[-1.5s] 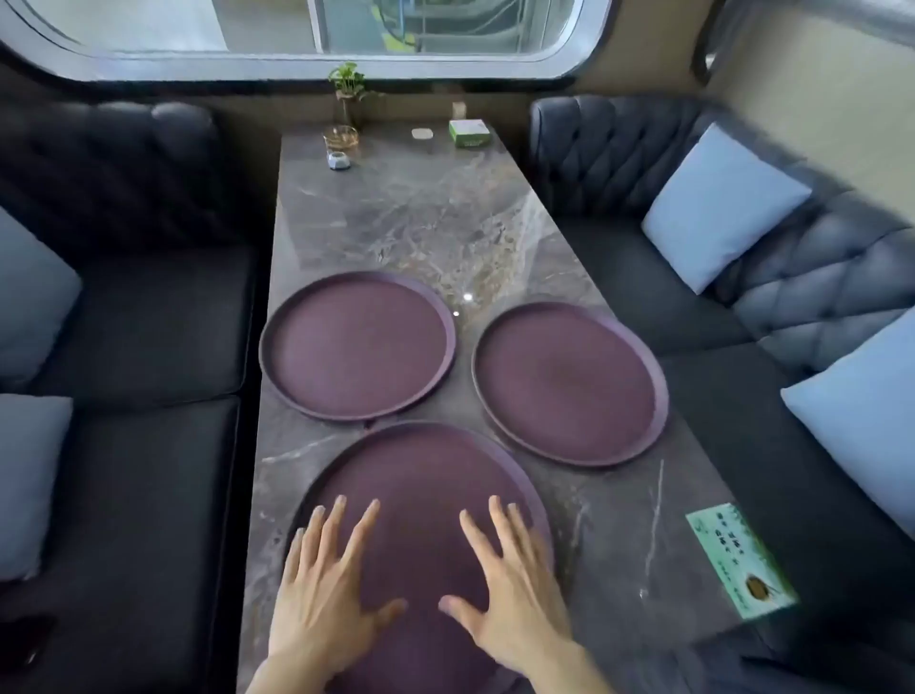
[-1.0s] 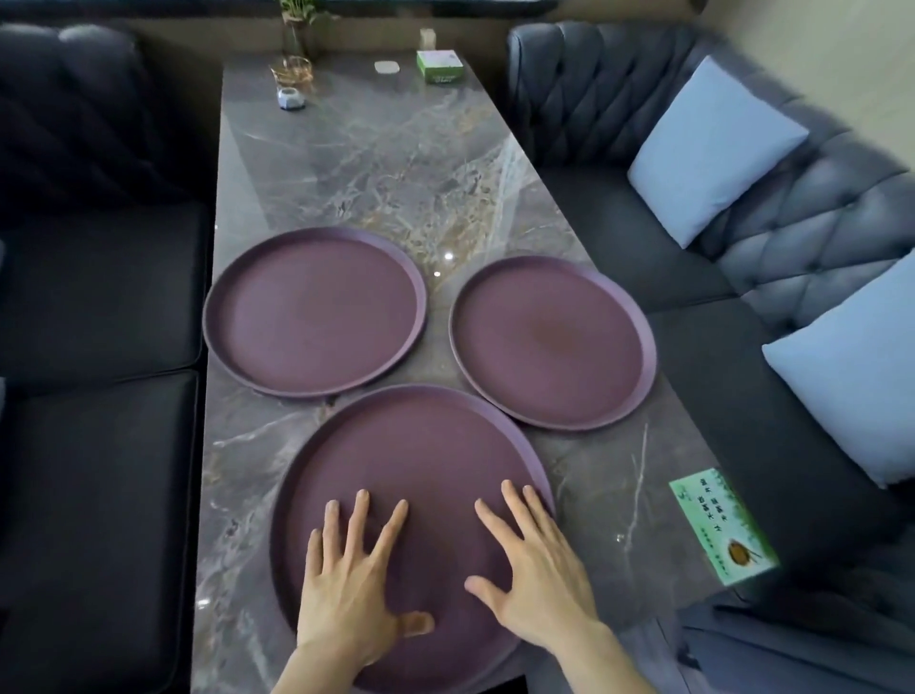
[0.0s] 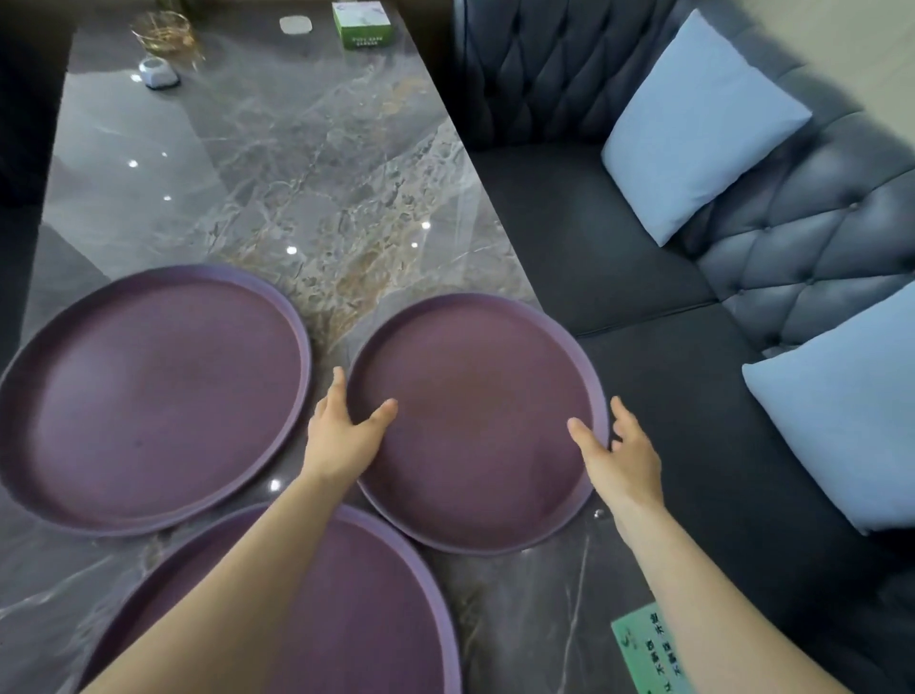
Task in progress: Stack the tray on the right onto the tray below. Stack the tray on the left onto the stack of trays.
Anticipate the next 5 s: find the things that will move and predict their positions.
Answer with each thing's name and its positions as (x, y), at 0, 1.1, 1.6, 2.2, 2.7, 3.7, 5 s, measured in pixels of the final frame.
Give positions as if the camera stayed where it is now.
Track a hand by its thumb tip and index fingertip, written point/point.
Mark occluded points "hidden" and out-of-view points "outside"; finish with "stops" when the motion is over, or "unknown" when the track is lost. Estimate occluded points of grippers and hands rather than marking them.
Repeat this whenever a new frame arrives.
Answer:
round purple tray: (476, 422) (331, 617) (346, 624) (356, 602) (369, 583) (369, 583) hidden
round purple tray: (152, 398) (152, 398) (152, 398) (152, 398) (152, 398) (159, 398) outside
left hand: (392, 398)/(336, 365) outside/(42, 670) outside outside (62, 645)/(27, 634) (59, 430)/outside outside
right hand: (573, 419)/(617, 394) (400, 672)/(459, 625) outside/(471, 668) outside/(457, 655) (401, 585)/(429, 545) (278, 359)/(322, 327) (437, 660)/(450, 618)

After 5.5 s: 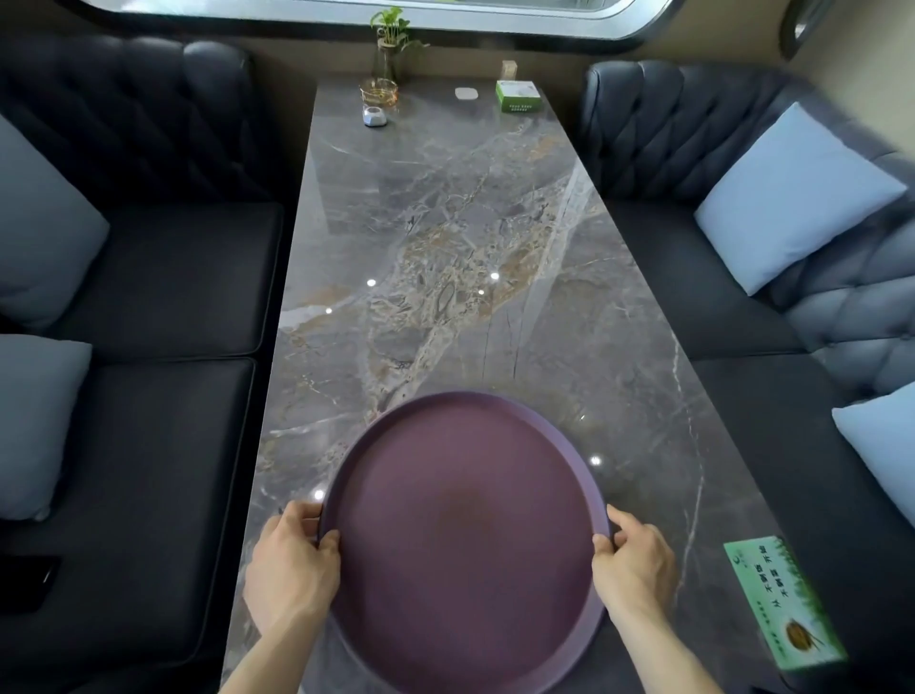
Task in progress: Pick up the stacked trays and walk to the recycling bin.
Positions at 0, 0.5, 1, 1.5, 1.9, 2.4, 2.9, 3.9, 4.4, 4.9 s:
round purple tray: (463, 545) (464, 539) (463, 539) (464, 535) (461, 541) (463, 542) (465, 542) (355, 63) outside hidden
left hand: (331, 531)/(326, 513) (330, 529)/(323, 513) (323, 528)/(319, 513) (328, 522)/(323, 508) (326, 527)/(322, 507) (329, 528)/(321, 511) (345, 510)/(325, 508) outside outside outside
right hand: (606, 539)/(611, 509) (607, 535)/(610, 504) (603, 534)/(610, 501) (602, 523)/(607, 492) (606, 529)/(607, 494) (606, 529)/(608, 497) (587, 527)/(609, 530) outside outside unknown

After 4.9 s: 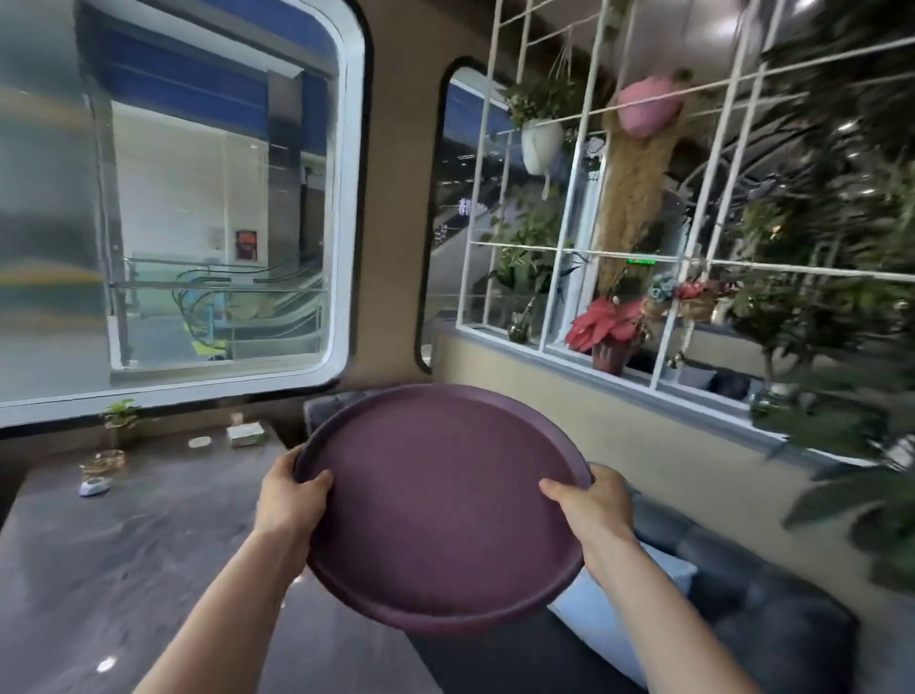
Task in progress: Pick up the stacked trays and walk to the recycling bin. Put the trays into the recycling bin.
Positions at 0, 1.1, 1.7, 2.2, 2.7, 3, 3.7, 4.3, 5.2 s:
round purple tray: (443, 504) outside hidden hidden hidden hidden hidden hidden hidden
left hand: (331, 476)/(317, 448) outside unknown

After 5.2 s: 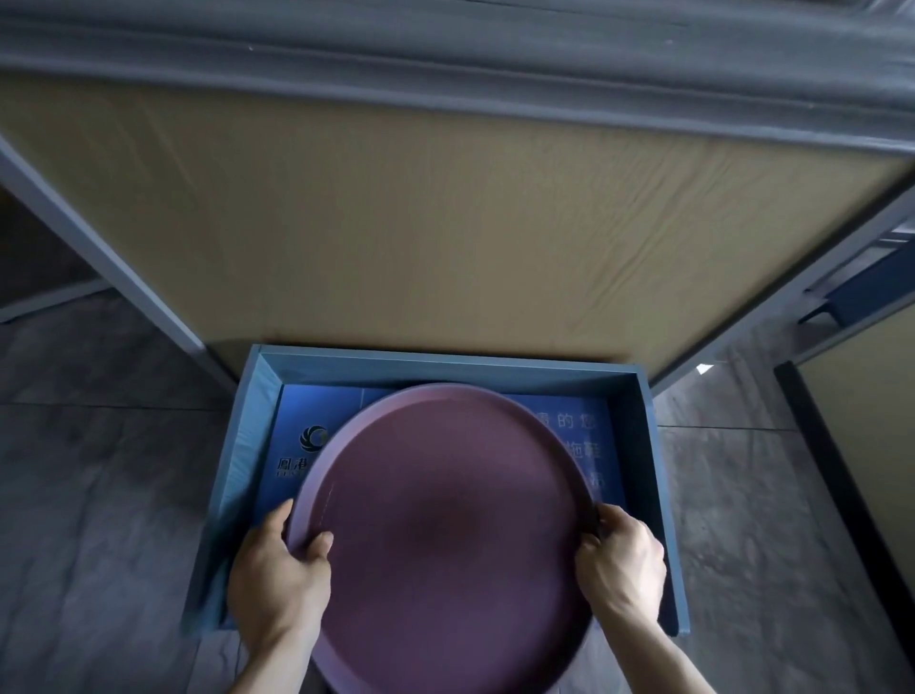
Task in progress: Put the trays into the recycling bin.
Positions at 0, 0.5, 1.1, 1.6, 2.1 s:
left hand: (331, 540)/(293, 509) (331, 534)/(296, 503) (330, 529)/(298, 501) (378, 540)/(325, 456) (423, 635)/(373, 486)
right hand: (592, 544)/(585, 513) (592, 539)/(579, 517) (592, 537)/(585, 507) (545, 533)/(590, 485) (503, 650)/(525, 492)

